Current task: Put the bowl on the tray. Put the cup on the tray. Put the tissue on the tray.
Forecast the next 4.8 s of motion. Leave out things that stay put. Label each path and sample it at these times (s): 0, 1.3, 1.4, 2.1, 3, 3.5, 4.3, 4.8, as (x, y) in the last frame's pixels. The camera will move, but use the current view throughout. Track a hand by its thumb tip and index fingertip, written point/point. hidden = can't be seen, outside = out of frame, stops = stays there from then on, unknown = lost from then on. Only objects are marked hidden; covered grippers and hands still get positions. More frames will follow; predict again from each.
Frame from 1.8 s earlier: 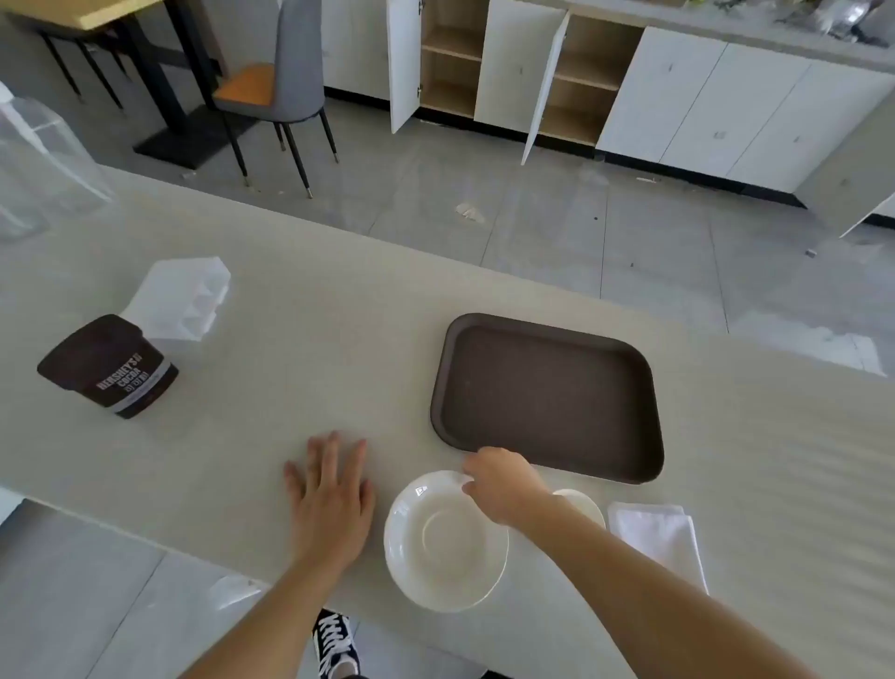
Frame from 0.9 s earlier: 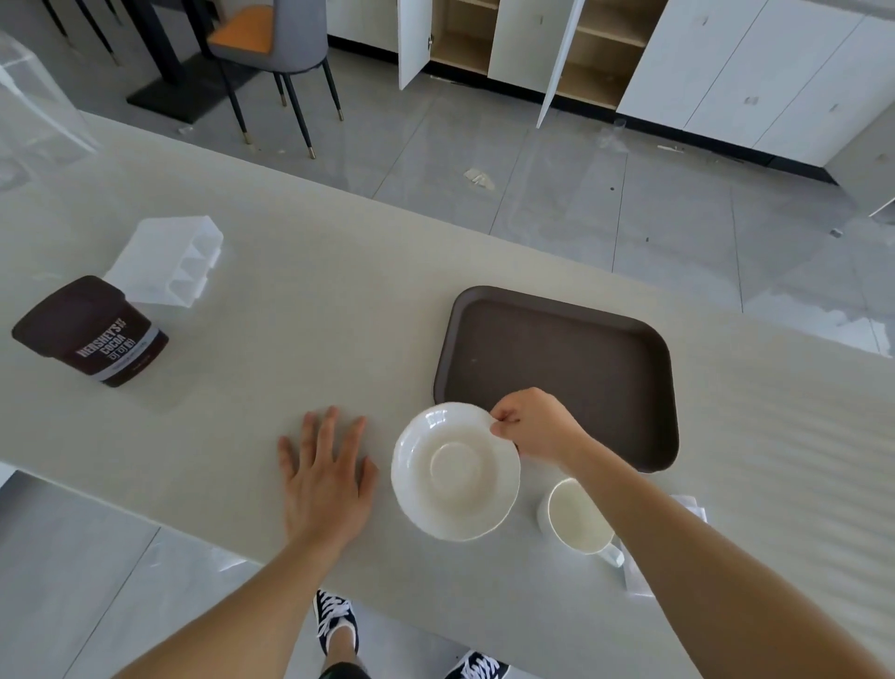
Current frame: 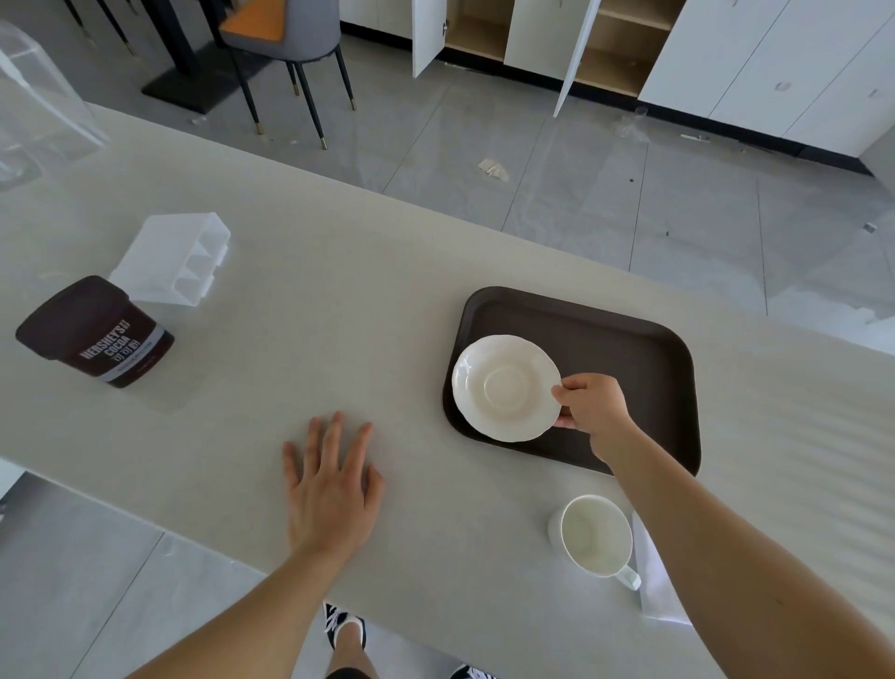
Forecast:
white cup with handle: (593, 535) (599, 539) (596, 537) (611, 414) (599, 400) stops
folded white tissue: (663, 577) (663, 577) (663, 577) (663, 577) (663, 577) (663, 577) (693, 573) (765, 517)
right hand: (557, 391)/(555, 389) (610, 589)/(614, 563) (610, 575)/(612, 563) (639, 445)/(628, 437) (617, 434)/(637, 417) (683, 491)/(679, 472) (688, 579)/(727, 591) (760, 520)/(772, 527)

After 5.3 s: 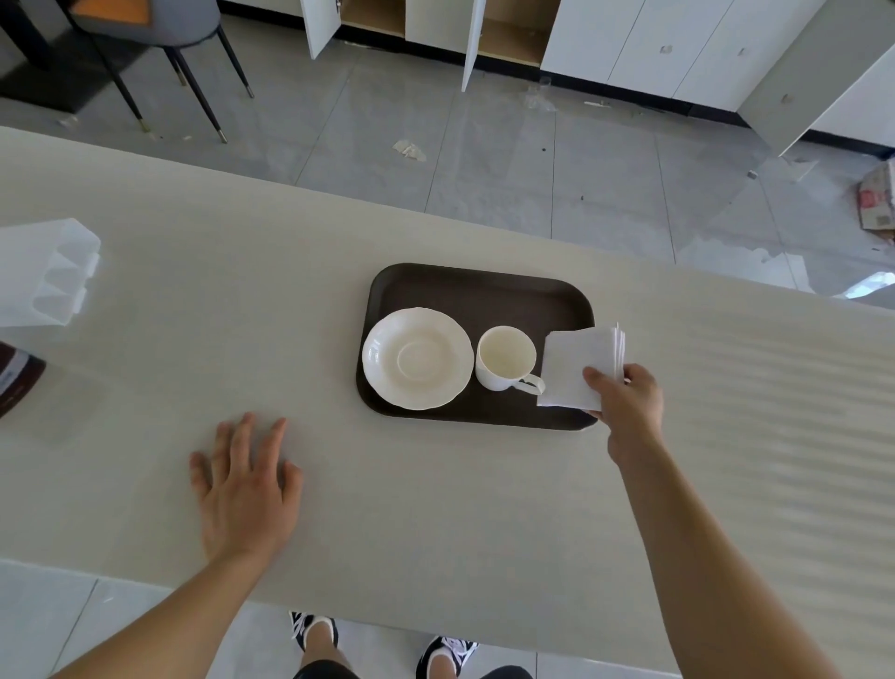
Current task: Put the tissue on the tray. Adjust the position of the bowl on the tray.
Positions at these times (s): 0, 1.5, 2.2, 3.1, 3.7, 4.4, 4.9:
white shallow bowl: (417, 358) (417, 358) (418, 359) (417, 325) (416, 305) stops
folded white tissue: (579, 368) (552, 373) stops
right hand: (587, 373)/(603, 374) (457, 299)/(458, 305) (443, 322)/(442, 322) (455, 307)/(454, 301) (462, 303)/(463, 297) (460, 308)/(461, 299) (459, 310)/(463, 299)

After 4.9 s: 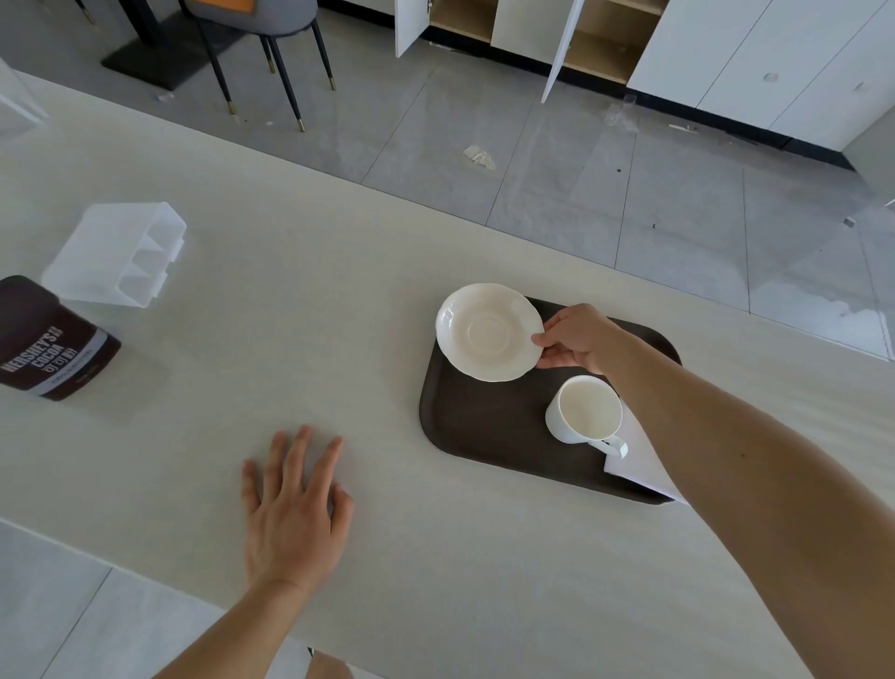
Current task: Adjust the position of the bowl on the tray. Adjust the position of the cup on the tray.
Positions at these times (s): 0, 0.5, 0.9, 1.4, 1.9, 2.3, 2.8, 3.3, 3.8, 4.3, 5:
white cup with handle: (585, 410) (585, 410) (585, 410) (583, 410) (583, 402) (589, 370) (591, 345) stops
folded white tissue: (643, 459) (643, 459) (643, 459) (643, 459) (643, 459) (643, 459) (643, 459) (643, 459) (643, 459) (643, 459) (665, 449)
right hand: (535, 346)/(541, 335) (533, 348)/(541, 336) (605, 343)/(593, 337) (613, 443)/(616, 435) (613, 428)/(613, 442) (607, 394)/(606, 411) (601, 367)/(598, 388) (591, 366)/(587, 388) (587, 365)/(585, 386) (585, 364)/(586, 384) (690, 449)/(711, 450)

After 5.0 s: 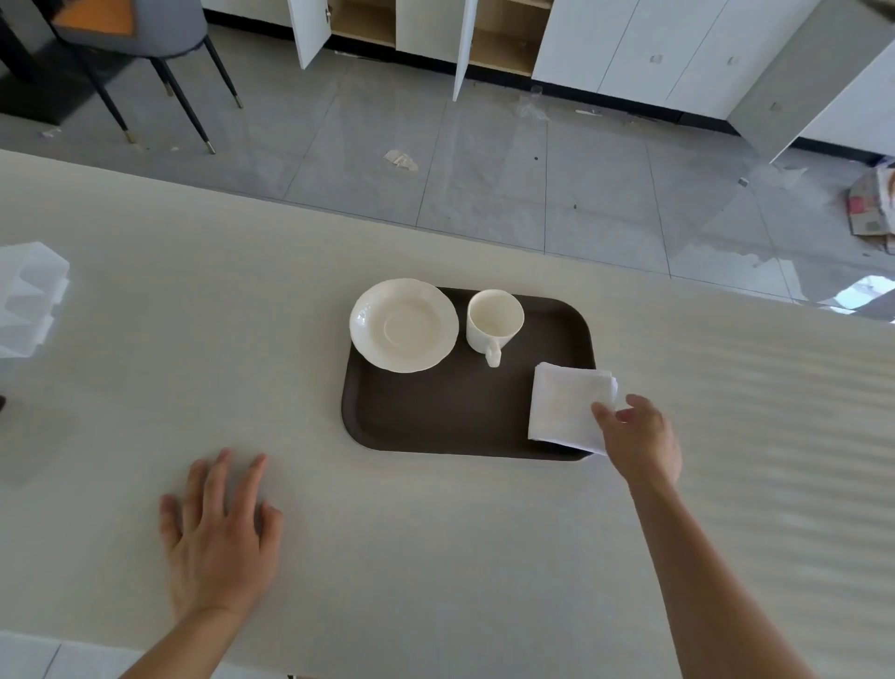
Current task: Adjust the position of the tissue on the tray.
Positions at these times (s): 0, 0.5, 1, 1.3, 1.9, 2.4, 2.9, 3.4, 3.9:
folded white tissue: (573, 407) (557, 400) (538, 394) (539, 394) (539, 394) (548, 392) (548, 387) (549, 370) (549, 356)
left hand: (262, 512)/(254, 466) (263, 511)/(257, 466) (264, 513)/(257, 466) (387, 476)/(387, 447) (515, 436)/(509, 406) (521, 426)/(522, 403) (524, 415)/(520, 405) (505, 417)/(518, 412) (506, 406)/(520, 400)
right hand: (601, 404)/(622, 402) (585, 403)/(603, 420) (573, 393)/(583, 394) (562, 439)/(581, 401) (560, 441)/(572, 404) (554, 435)/(574, 377) (573, 437)/(576, 398) (577, 413)/(583, 391) (581, 391)/(585, 381)

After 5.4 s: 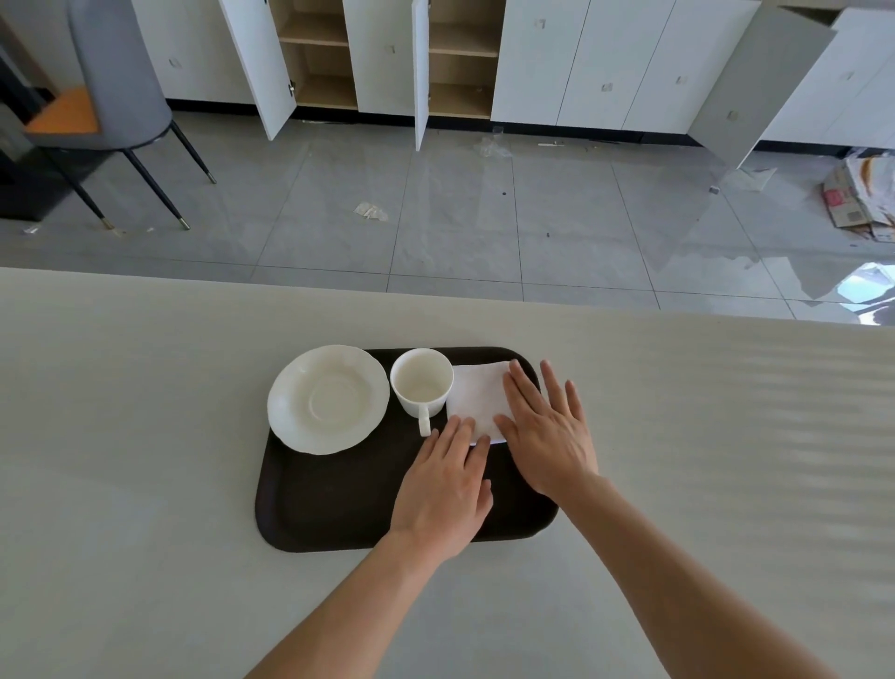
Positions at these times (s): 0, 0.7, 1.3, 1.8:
right hand: (502, 414)/(512, 371) (519, 440)/(521, 415) stops

